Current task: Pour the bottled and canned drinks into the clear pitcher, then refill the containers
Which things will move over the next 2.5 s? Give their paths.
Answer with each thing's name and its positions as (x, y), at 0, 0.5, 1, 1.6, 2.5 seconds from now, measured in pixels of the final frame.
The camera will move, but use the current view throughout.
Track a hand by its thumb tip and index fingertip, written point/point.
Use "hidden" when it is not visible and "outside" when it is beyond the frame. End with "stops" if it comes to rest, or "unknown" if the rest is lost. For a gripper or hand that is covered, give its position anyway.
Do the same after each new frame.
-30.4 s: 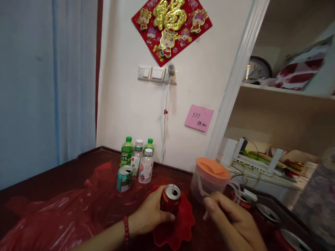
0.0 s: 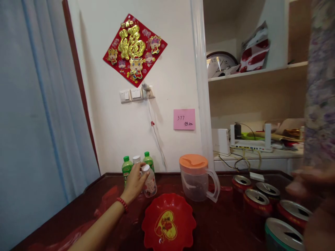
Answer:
clear bottle with pink and white label: (149, 182) (173, 201) (185, 196) (179, 185) (176, 186)
left hand: (147, 171)/(146, 165) (167, 179)/(165, 167) (184, 217)/(176, 167) (172, 193)/(179, 172) (161, 192)/(175, 172)

